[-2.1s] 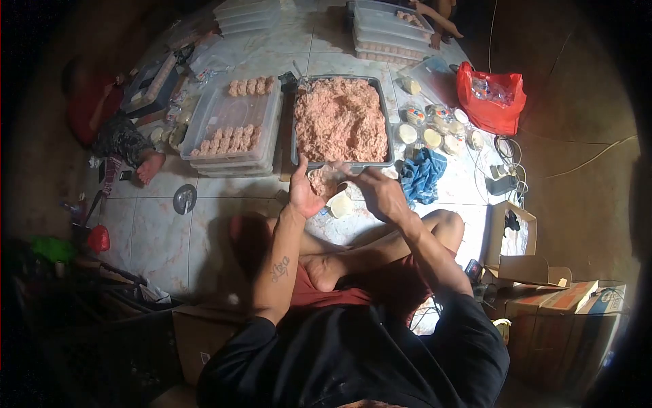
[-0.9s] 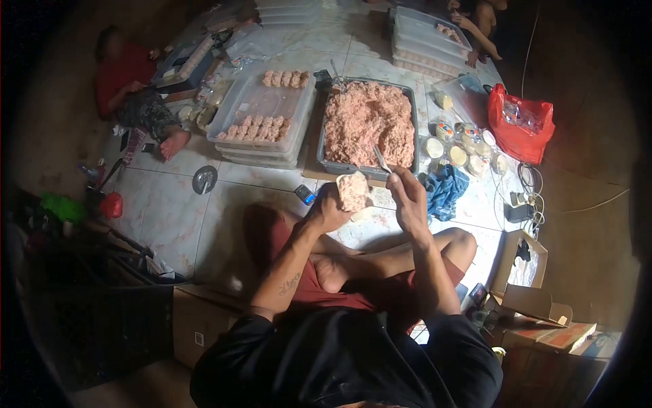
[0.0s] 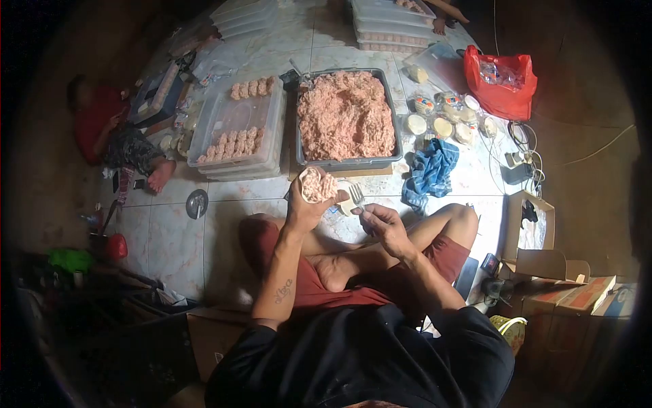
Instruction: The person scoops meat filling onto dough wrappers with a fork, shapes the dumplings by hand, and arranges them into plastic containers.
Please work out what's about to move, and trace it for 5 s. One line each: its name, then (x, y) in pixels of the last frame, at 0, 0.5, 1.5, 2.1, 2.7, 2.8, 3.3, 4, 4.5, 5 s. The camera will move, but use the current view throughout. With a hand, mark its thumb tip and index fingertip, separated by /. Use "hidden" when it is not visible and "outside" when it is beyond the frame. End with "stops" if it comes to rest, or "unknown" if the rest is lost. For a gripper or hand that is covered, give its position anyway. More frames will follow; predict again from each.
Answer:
metal fork: (359, 201) (357, 203) (349, 205) (393, 193) (369, 204) (347, 199) (349, 203) (353, 200) (351, 142) (364, 189)
meat dumpling in round wrapper: (317, 186) (316, 187) (330, 195) (319, 190) (321, 191) (326, 189) (331, 195) (324, 192) (326, 199) (325, 192)
left hand: (347, 197)/(330, 184) (348, 198)/(330, 177) (359, 211)/(341, 196) (342, 201)/(333, 190) (341, 198)/(330, 185) (346, 197)/(335, 182) (355, 201)/(340, 187) (343, 199)/(331, 188) (353, 209)/(339, 197) (344, 205)/(332, 193)
right hand: (364, 212)/(355, 215) (364, 217)/(357, 216) (354, 215)/(348, 210) (389, 205)/(388, 202) (377, 209)/(376, 205) (371, 213)/(370, 210) (373, 212)/(371, 209) (375, 211)/(373, 207) (365, 149)/(361, 147) (377, 195)/(374, 191)

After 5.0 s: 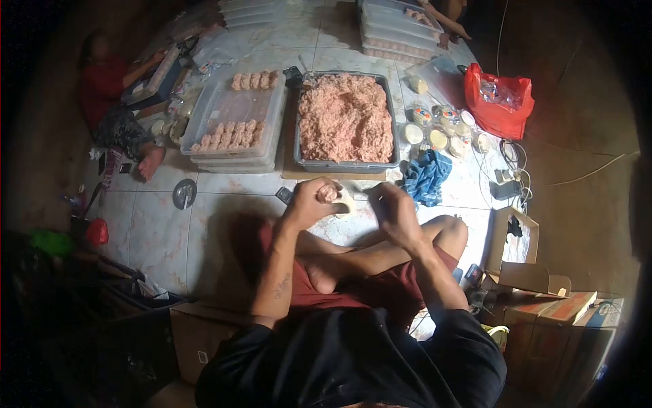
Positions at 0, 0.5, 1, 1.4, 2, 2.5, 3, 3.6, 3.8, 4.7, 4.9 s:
metal fork: (367, 193) (375, 159) (341, 189) (339, 197) (353, 186) (352, 195) (345, 192) (345, 140) hidden hidden hidden
meat dumpling in round wrapper: (326, 193) (309, 199) (317, 189) (319, 187) (314, 193) (312, 190) (317, 186) (296, 164) (282, 164) (207, 133) (210, 130)
left hand: (345, 207)/(333, 194) (333, 210)/(318, 202) (338, 195)/(325, 185) (339, 189)/(325, 184) (342, 204)/(327, 189) (336, 199)/(323, 184) (339, 193)/(325, 182) (282, 161)/(303, 156) (260, 157)/(281, 152) (286, 165)/(293, 183) (289, 169)/(296, 184)
right hand: (379, 200)/(376, 195) (383, 158)/(381, 154) (359, 190)/(360, 187) (363, 202)/(366, 202) (368, 205)/(370, 205) (367, 207)/(370, 206) (365, 209)/(367, 204) (337, 149)/(343, 129) (287, 162)/(284, 146) (208, 133)/(204, 132) (210, 114)/(206, 105)

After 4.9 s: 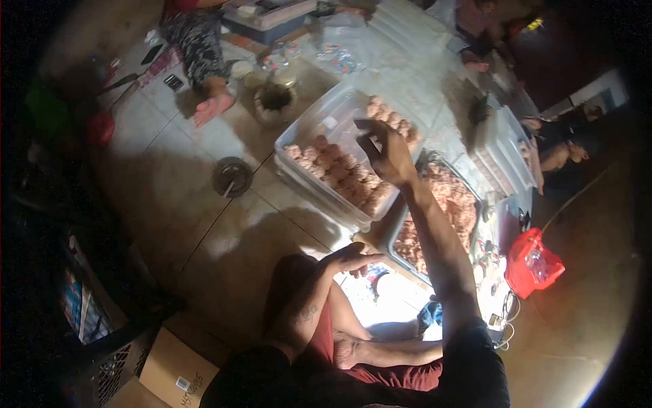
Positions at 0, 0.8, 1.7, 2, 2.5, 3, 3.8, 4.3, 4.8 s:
metal fork: hidden hidden (449, 290) (443, 279) (473, 272) (469, 247) (452, 244) (447, 274) (462, 270)
left hand: (384, 257)/(370, 264) (443, 329)/(458, 314) (384, 285)/(377, 277) (392, 309)/(399, 292) (397, 299)/(395, 292) (403, 316)/(398, 295) (409, 307)/(399, 292) (405, 305)/(399, 297) (399, 300)/(392, 295)
right hand: (359, 147)/(358, 128) (456, 325)/(479, 300) (448, 289)/(455, 287) (443, 276)/(452, 275) (477, 277)/(477, 275) (478, 249)/(478, 248) (453, 246)/(455, 247) (453, 271)/(455, 271) (469, 270)/(475, 269)

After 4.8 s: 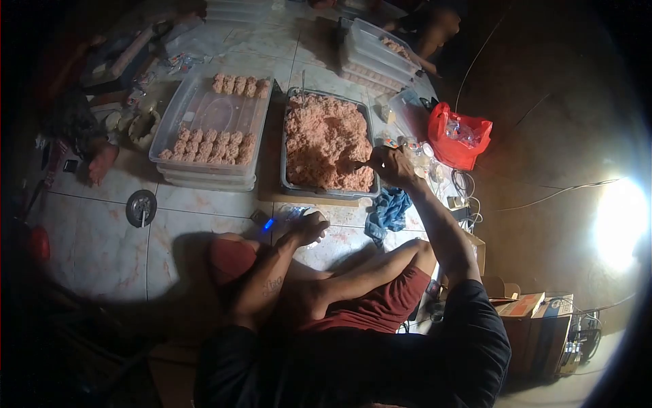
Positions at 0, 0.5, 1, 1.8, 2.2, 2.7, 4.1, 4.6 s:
metal fork: (363, 164) (353, 169) (351, 144) (340, 140) (370, 196) (360, 223) (354, 232) (349, 234)
meat dumpling in round wrapper: hidden hidden hidden (316, 228) (333, 209) (346, 211) (317, 227) (327, 235)
left hand: (329, 226)/(323, 226) (329, 226)/(321, 225) (324, 229)/(320, 224) (322, 225)/(320, 219) (302, 185)/(341, 193) (305, 195)/(351, 184) (281, 210)/(329, 193) (295, 207)/(342, 213)
right hand: (371, 161)/(375, 156) (357, 166)/(362, 169) (352, 146)/(353, 143) (345, 140)/(349, 142) (384, 200)/(383, 196) (371, 234)/(366, 223) (370, 245)/(363, 239) (368, 245)/(357, 238)

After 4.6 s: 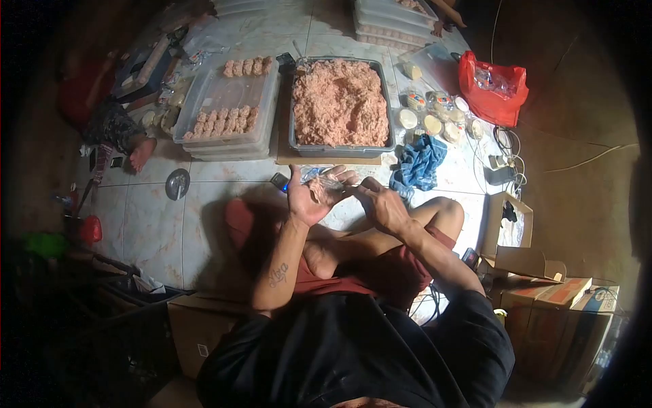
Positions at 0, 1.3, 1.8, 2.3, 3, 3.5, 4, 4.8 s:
metal fork: (344, 187) (365, 160) (358, 185) (363, 178) (363, 181) (353, 186) (354, 192) (351, 196)
meat dumpling in round wrapper: (325, 189) (341, 186) (331, 161) (318, 164) (322, 176) (329, 173) (327, 171) (334, 174)
left hand: (290, 163)/(341, 166) (356, 185)/(360, 179) (362, 173)/(344, 165) (351, 180)/(335, 170) (345, 194)/(332, 170) (346, 181)/(338, 166) (353, 190)/(339, 165) (362, 192)/(347, 171)
right hand: (366, 198)/(354, 191) (355, 176)/(349, 172) (362, 196)/(353, 195) (370, 192)/(361, 192) (372, 196)/(365, 194) (365, 198)/(359, 191) (357, 213)/(348, 211) (357, 211)/(350, 207)

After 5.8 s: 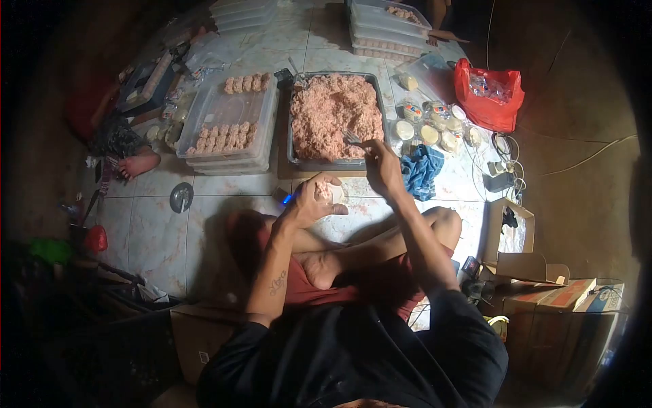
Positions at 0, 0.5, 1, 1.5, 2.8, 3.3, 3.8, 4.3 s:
metal fork: (357, 142) (339, 195) (341, 192) (348, 196) (365, 202) (346, 201) (345, 205) (342, 200)
left hand: (348, 209)/(335, 193) (337, 204)/(326, 181) (343, 203)/(333, 186) (348, 197)/(338, 184) (339, 206)/(330, 193) (343, 199)/(332, 188) (344, 192)/(327, 186) (344, 192)/(326, 191)
right hand: (370, 149)/(368, 142) (372, 201)/(361, 192) (366, 206)/(360, 199) (364, 207)/(360, 203) (366, 211)/(365, 209) (361, 214)/(360, 211) (365, 216)/(360, 209) (360, 212)/(355, 207)

